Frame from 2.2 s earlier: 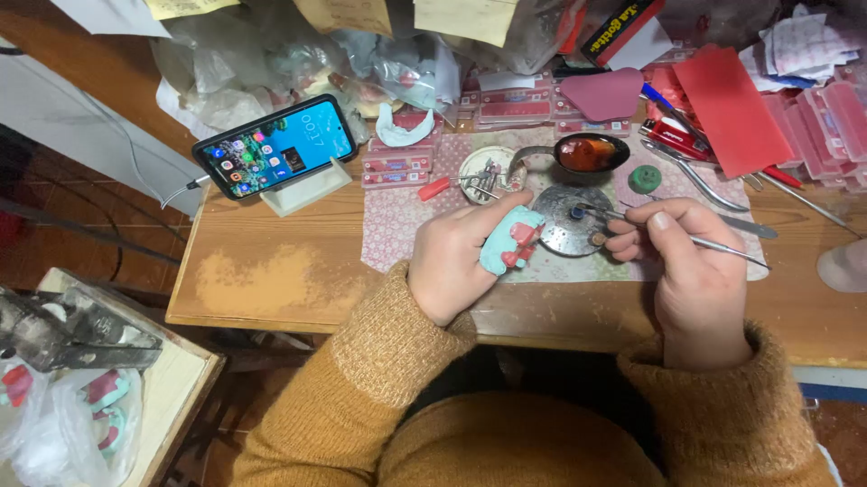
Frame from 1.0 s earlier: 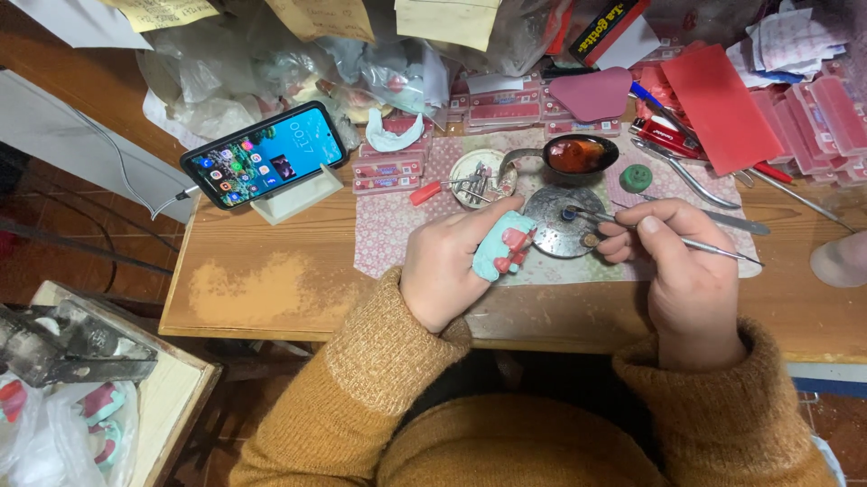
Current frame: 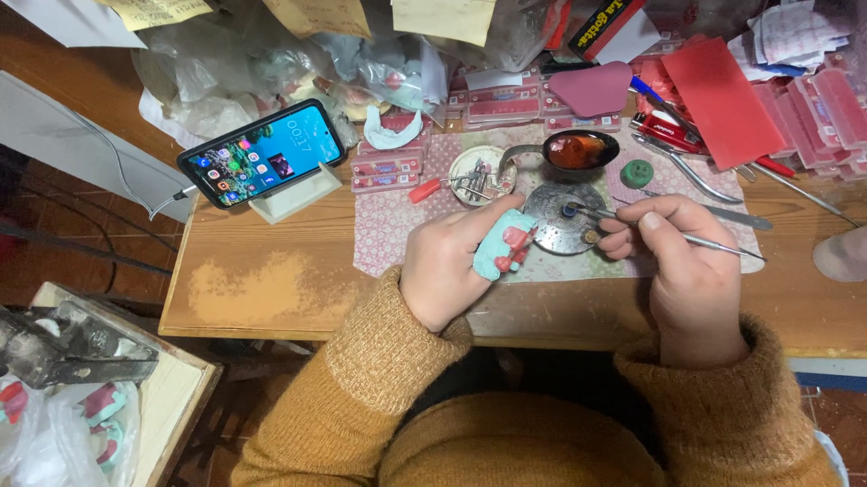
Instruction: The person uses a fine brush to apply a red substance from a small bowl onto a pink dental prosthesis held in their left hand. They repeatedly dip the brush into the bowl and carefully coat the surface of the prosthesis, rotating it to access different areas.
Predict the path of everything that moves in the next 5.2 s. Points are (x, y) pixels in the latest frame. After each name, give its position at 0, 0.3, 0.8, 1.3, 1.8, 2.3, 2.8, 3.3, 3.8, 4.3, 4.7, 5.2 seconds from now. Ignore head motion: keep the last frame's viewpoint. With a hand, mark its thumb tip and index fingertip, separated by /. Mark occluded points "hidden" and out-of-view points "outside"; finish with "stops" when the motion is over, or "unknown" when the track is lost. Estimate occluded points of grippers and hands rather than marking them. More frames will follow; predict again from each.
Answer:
metal wax modelling tool: (669, 233) (644, 275) (600, 287) (601, 288) (606, 286) (626, 266) (619, 271) (614, 284) (589, 306) (597, 301) (598, 300) (587, 306)
left hand: (521, 242)/(521, 196) (517, 236)/(517, 195) (517, 239)/(514, 193) (520, 238)/(516, 195) (520, 239)/(519, 196) (523, 261)/(526, 209) (520, 262)/(525, 211) (519, 263)/(522, 209) (516, 259)/(510, 205) (513, 251)/(509, 204) stops
right hand: (649, 217)/(626, 216) (644, 274)/(607, 260) (599, 290)/(565, 283) (597, 288)/(564, 281) (599, 286)/(565, 280) (609, 266)/(597, 262) (602, 272)/(588, 271) (596, 284)/(581, 274) (588, 305)/(560, 289) (596, 300)/(566, 284) (597, 299)/(570, 284) (577, 304)/(554, 285)

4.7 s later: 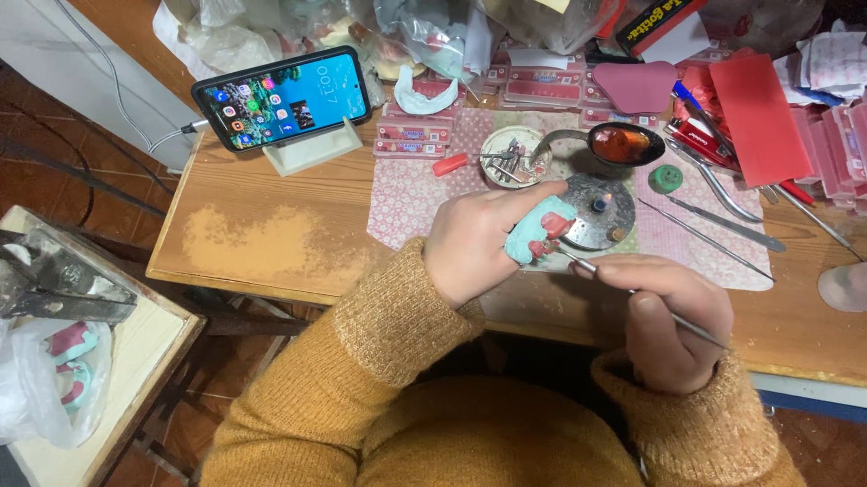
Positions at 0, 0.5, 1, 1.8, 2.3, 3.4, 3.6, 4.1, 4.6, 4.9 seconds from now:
light blue dental cast: (535, 227) (534, 227) (534, 228) (540, 230) (537, 218) (553, 245) (551, 248) (551, 254) (553, 266) (551, 252)
red wax dental prosthesis: (550, 231) (550, 231) (551, 230) (556, 236) (549, 228) (565, 247) (563, 250) (563, 255) (566, 267) (561, 252)
metal wax modelling tool: (639, 295) (629, 299) (642, 295) (737, 213) (731, 240) (635, 231) (636, 237) (631, 240) (618, 237) (650, 224)
left hand: (555, 233)/(561, 185) (556, 230)/(560, 186) (553, 232)/(561, 184) (567, 221)/(571, 191) (561, 229)/(573, 186) (561, 299)/(575, 195) (563, 301)/(572, 200) (564, 294)/(567, 206) (537, 245)/(562, 198) (530, 240)/(550, 201)
right hand: (640, 294)/(611, 275) (620, 296)/(596, 274) (637, 294)/(610, 274) (721, 204)/(709, 187) (708, 234)/(684, 219) (578, 235)/(619, 228) (578, 236)/(618, 234) (572, 239)/(617, 243) (568, 247)/(610, 246) (592, 240)/(638, 223)

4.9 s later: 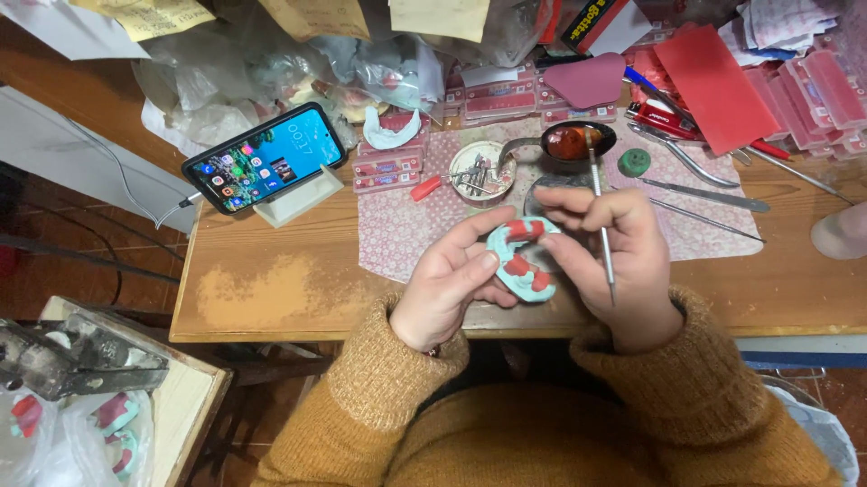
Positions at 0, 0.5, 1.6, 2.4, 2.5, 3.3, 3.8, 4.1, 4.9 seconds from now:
light blue dental cast: (516, 260) (513, 242) (510, 245) (476, 232) (482, 232) (498, 240) (501, 243) (503, 249) (513, 250)
red wax dental prosthesis: (526, 258) (529, 246) (529, 245) (492, 233) (495, 232) (512, 239) (514, 242) (517, 248) (530, 245)
metal wax modelling tool: (600, 216) (584, 241) (569, 238) (588, 236) (583, 236) (558, 252) (564, 256) (568, 264) (579, 249)
left hand: (492, 253)/(510, 211) (526, 290)/(500, 207) (509, 273)/(510, 208) (491, 274)/(461, 189) (491, 271)/(467, 188) (498, 266)/(495, 204) (501, 273)/(498, 206) (501, 279)/(500, 208) (523, 281)/(503, 227)
right hand: (551, 241)/(588, 218) (542, 270)/(577, 251) (527, 262)/(557, 238) (539, 271)/(582, 252) (534, 272)/(575, 262) (512, 275)/(550, 261) (518, 281)/(556, 268) (522, 284)/(559, 286) (524, 276)/(572, 259)

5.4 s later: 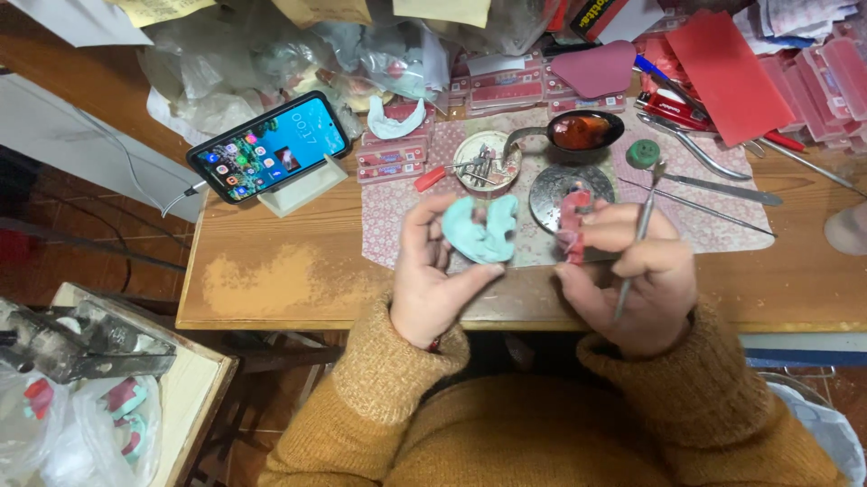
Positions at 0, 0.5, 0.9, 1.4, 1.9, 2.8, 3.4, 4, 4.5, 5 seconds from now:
light blue dental cast: (480, 233) (442, 247) (443, 266) (461, 310) (472, 305) (479, 307) (469, 275) (448, 261) (439, 263) (458, 271)
red wax dental prosthesis: (573, 226) (497, 251) (492, 246) hidden hidden hidden (481, 248) stops
metal wax modelling tool: (637, 243) (514, 276) (515, 277) (518, 261) (506, 240) (525, 241) (674, 157) (538, 260) (523, 254) (559, 274)
left hand: (498, 270)/(452, 197) (446, 279)/(392, 208) (440, 303)/(395, 213) (427, 326)/(473, 247) (442, 318)/(479, 239) (442, 307)/(485, 246) (440, 291)/(462, 222) (444, 286)/(427, 213) (451, 293)/(426, 218) (468, 308)/(445, 220)
right hand: (560, 267)/(623, 259) (496, 281)/(505, 279) (490, 291)/(497, 277) (475, 286)/(505, 263) (472, 280)/(498, 248) (487, 270)/(514, 252) (600, 164)/(636, 154) (492, 284)/(530, 273) (487, 287)/(514, 270) (505, 295)/(537, 285)

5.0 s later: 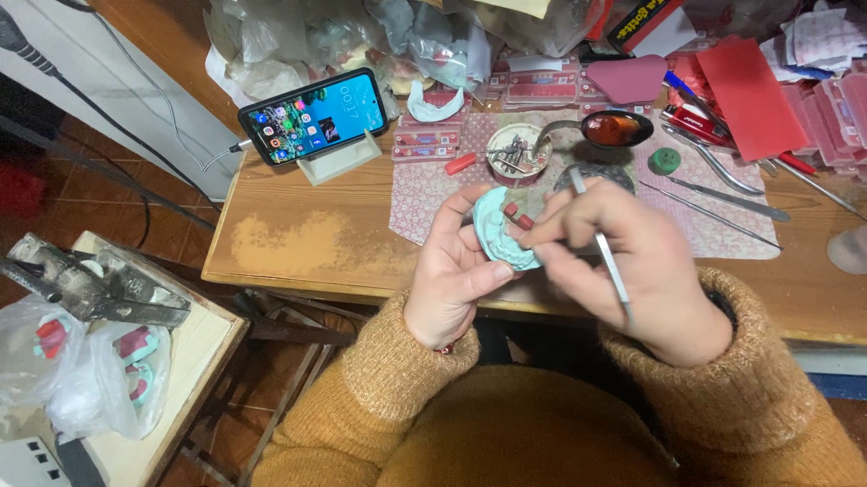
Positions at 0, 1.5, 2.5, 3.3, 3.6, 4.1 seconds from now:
light blue dental cast: (500, 233) (676, 348) (459, 276) (383, 205) (383, 198) (383, 198)
metal wax modelling tool: (600, 241) (860, 442) (744, 415) outside (677, 222) (683, 211)
left hand: (505, 268)/(490, 188) (732, 418)/(775, 431) (485, 328)/(398, 307) (377, 237)/(370, 214) (485, 278)/(486, 235) (506, 226)/(513, 204)
right hand: (544, 258)/(578, 249) (754, 423)/(822, 439) (673, 384)/(720, 402) (834, 364)/(816, 330) (664, 204)/(658, 205) (668, 192)/(655, 190)

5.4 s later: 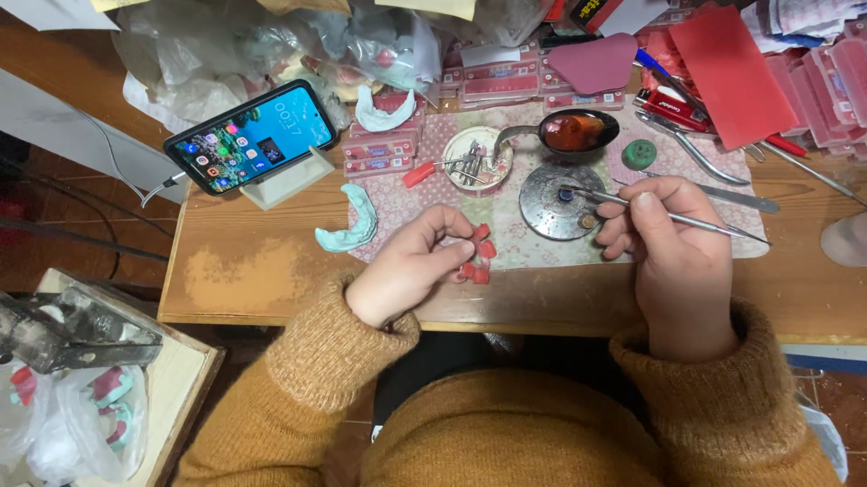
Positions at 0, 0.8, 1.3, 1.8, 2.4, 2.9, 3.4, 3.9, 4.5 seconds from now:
red wax dental prosthesis: (477, 256) (511, 247) (504, 252) (506, 251) (501, 255) (500, 258) stops
metal wax modelling tool: (664, 214) (658, 212) (660, 212) (709, 166) (702, 172) (631, 235) (626, 249) (620, 263) (630, 259)
left hand: (470, 249)/(473, 239) (508, 227)/(513, 212) (502, 232)/(505, 221) (501, 228)/(507, 219) (497, 229)/(506, 222) (499, 231)/(508, 228) stops
right hand: (643, 196)/(627, 195) (651, 194)/(629, 194) (648, 197)/(628, 197) (692, 153)/(671, 146) (700, 154)/(661, 159) (630, 228)/(599, 229) (622, 249)/(593, 252) (613, 266)/(588, 257) (623, 262)/(598, 254)

